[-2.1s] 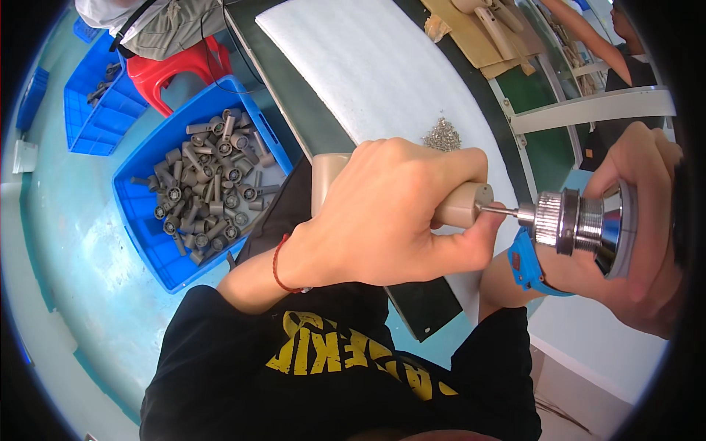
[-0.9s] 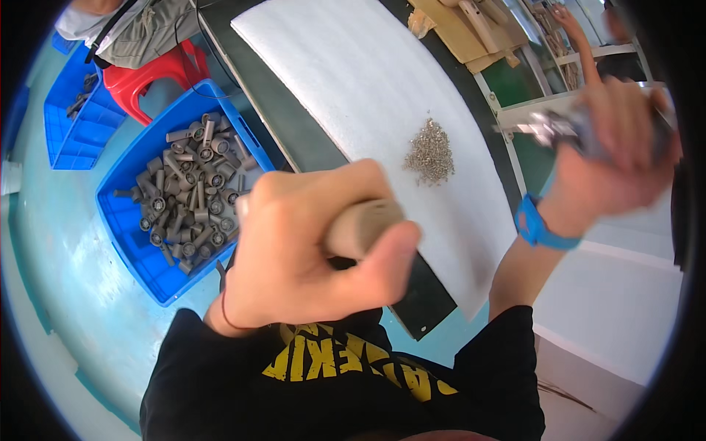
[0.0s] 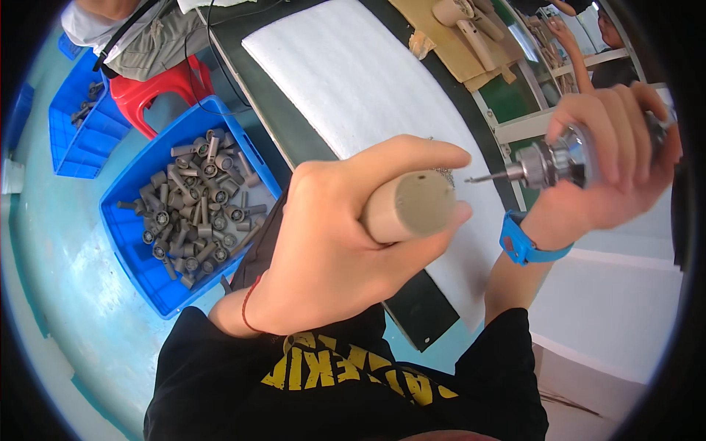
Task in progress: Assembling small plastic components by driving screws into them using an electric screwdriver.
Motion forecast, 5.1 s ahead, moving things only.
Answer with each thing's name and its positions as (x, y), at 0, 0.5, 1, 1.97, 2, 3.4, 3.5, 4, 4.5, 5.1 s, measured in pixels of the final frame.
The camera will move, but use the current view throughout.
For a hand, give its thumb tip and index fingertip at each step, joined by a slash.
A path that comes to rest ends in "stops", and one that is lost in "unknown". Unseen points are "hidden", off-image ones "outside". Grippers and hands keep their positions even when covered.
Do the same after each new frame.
grey electric screwdriver: (596, 152) (616, 230) (607, 239) (587, 233) (586, 229) (652, 158) (651, 163) (656, 178) (638, 157) (518, 77)
beige handheld fan body: (381, 209) (409, 245) (383, 235) (389, 236) (388, 235) outside outside outside hidden hidden
beige handheld fan body: hidden hidden hidden hidden hidden outside outside outside (333, 92) (302, 122)
left hand: (454, 215)/(457, 179) (478, 252)/(485, 213) (465, 256)/(430, 239) (463, 247)/(436, 236) (462, 247)/(435, 235) outside outside outside (371, 103)/(352, 53) (396, 76)/(361, 95)
right hand: (667, 147)/(654, 133) (665, 232)/(655, 219) (645, 233)/(631, 229) (623, 183)/(592, 190) (622, 186)/(589, 194) unknown

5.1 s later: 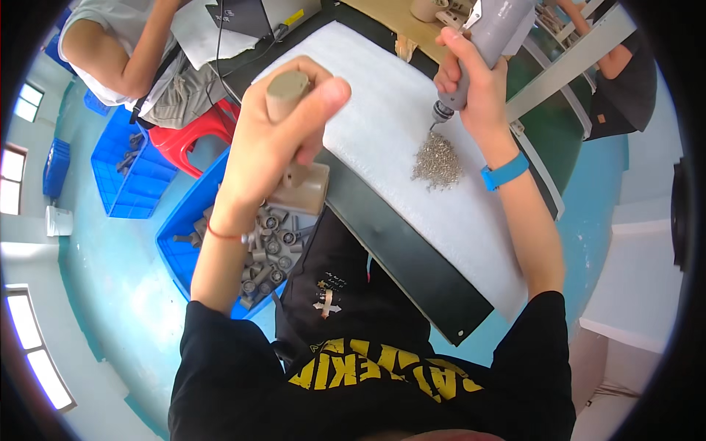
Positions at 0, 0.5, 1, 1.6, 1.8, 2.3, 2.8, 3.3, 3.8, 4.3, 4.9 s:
grey electric screwdriver: (483, 46) (503, 51) (573, 66) (606, 127) (607, 110) (599, 99) (594, 121) (601, 140) (598, 146) (604, 142) (588, 160)
beige handheld fan body: (295, 143) (340, 190) (364, 171) (391, 178) (398, 175) (410, 191) (410, 191) (410, 194) (406, 196) (403, 198) (403, 207)
left hand: (342, 89)/(329, 111) (404, 173)/(387, 173) (431, 158)/(438, 125) (464, 177)/(459, 137) (466, 182)/(443, 132) (472, 181)/(460, 191) (472, 193)/(453, 196) (465, 199)/(457, 195) (465, 200)/(447, 201) (462, 202)/(445, 205) (457, 215)/(451, 210)
right hand: (447, 33)/(439, 42) (466, 30)/(456, 41) (606, 21)/outside unknown

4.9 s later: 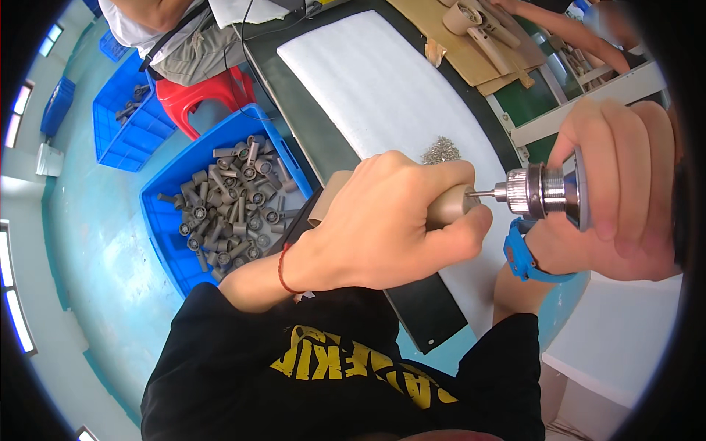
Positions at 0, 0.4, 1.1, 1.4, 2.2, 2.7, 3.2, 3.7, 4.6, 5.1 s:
grey electric screwdriver: (596, 190) (577, 128) (540, 124) (550, 146) (570, 175) (564, 191) (572, 187) (541, 194) (485, 180) (663, 144)
beige handheld fan body: (403, 202) (373, 197) (319, 223) (321, 219) (399, 241) (399, 228) (389, 211) (376, 229) (378, 233) (418, 54)
left hand: (458, 219)/(452, 213) (432, 199)/(409, 213) (382, 225)/(379, 182) (381, 219)/(379, 181) (437, 250)/(445, 217) (434, 230)/(428, 215) (442, 236)/(429, 178) (408, 242)/(388, 226) (426, 270)/(392, 218) (449, 127)/(456, 94)

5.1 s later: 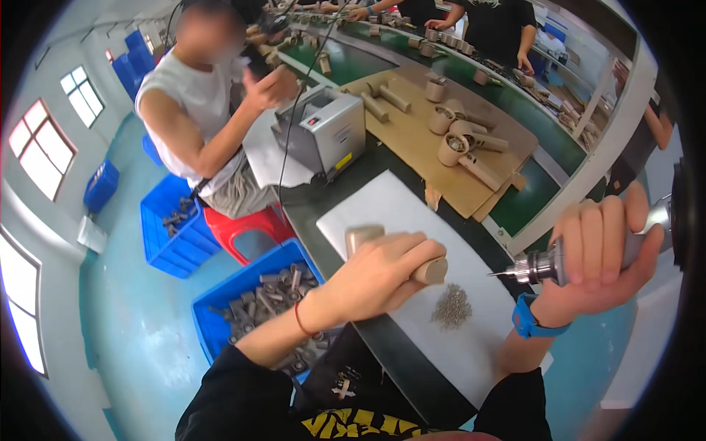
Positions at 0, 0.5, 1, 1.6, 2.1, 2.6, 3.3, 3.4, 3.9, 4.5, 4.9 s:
grey electric screwdriver: (596, 254) (604, 204) (602, 225) (623, 238) (578, 201) (485, 235) (497, 238) (502, 239) (526, 297) (532, 309) (512, 310)
beige handheld fan body: (395, 256) (408, 57) (435, 58) (435, 58) hidden hidden hidden hidden hidden hidden hidden
beige handheld fan body: (452, 121) (452, 121) (460, 117) (443, 108) (394, 274) (326, 351) (370, 334) (373, 328) (397, 315) (403, 337) (400, 328)
left hand: (435, 279)/(436, 255) (399, 82)/(400, 75) (463, 111)/(457, 100) (423, 124)/(423, 109) (412, 226)/(407, 248) (346, 365)/(355, 357) (404, 345)/(396, 339) (409, 338)/(405, 330) (439, 325)/(441, 311) (450, 324)/(453, 315) (439, 326)/(432, 332)
right hand: (658, 231)/(635, 227) (648, 185)/(628, 188) (641, 180)/(627, 181) (665, 198)/(656, 197) (617, 140)/(587, 136) (480, 226)/(463, 231) (480, 220)/(460, 228) (491, 217)/(469, 223) (594, 269)/(570, 279) (573, 334)/(585, 312) (552, 277)/(557, 287)

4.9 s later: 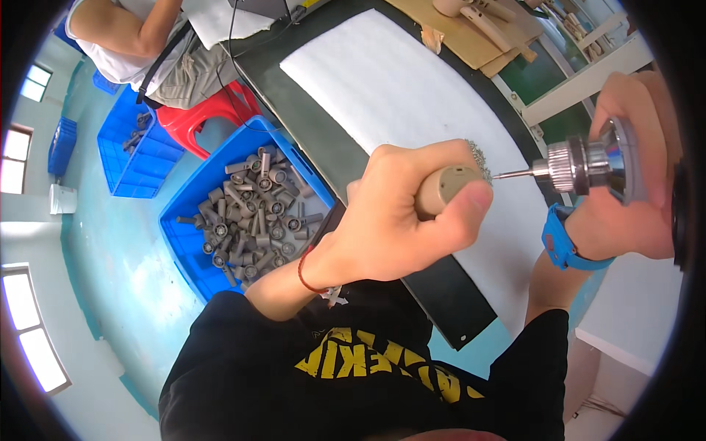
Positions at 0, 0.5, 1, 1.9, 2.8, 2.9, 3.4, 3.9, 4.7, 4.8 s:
grey electric screwdriver: (623, 162) (616, 172) (608, 171) (529, 64) (630, 174) (629, 179) (633, 188) (640, 209) (606, 181) (624, 192)
beige handheld fan body: (419, 195) (427, 198) (429, 200) (338, 191) (414, 186) (413, 190) (413, 192) (413, 210) (412, 210) (422, 210)
left hand: (482, 191)/(465, 205) (499, 209)/(474, 207) (503, 205)/(480, 201) (394, 186)/(381, 184) (481, 198)/(477, 169) (479, 200)/(476, 169) (479, 203)/(474, 169) (474, 218)/(454, 210) (474, 218)/(450, 213) (493, 223)/(475, 217)

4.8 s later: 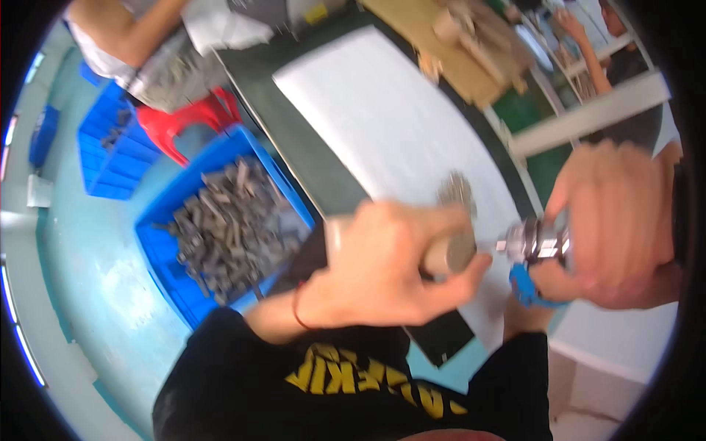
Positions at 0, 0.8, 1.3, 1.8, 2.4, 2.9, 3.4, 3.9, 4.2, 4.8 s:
grey electric screwdriver: (590, 237) (637, 138) (641, 146) (644, 150) (610, 104) (508, 117) (528, 116) (547, 122) (583, 167) (582, 188)
beige handheld fan body: (403, 245) outside outside outside hidden hidden hidden hidden hidden hidden
beige handheld fan body: hidden (440, 2) (440, 2) outside (457, 3) (335, 204) (372, 203) (384, 179) (401, 184) (417, 189)
left hand: (470, 259)/(453, 254) outside outside (422, 9)/outside (406, 6)/(403, 27) (399, 210)/(384, 190) (433, 225)/(414, 197) (425, 196)/(430, 165) (454, 200)/(460, 176) (454, 204)/(460, 187)

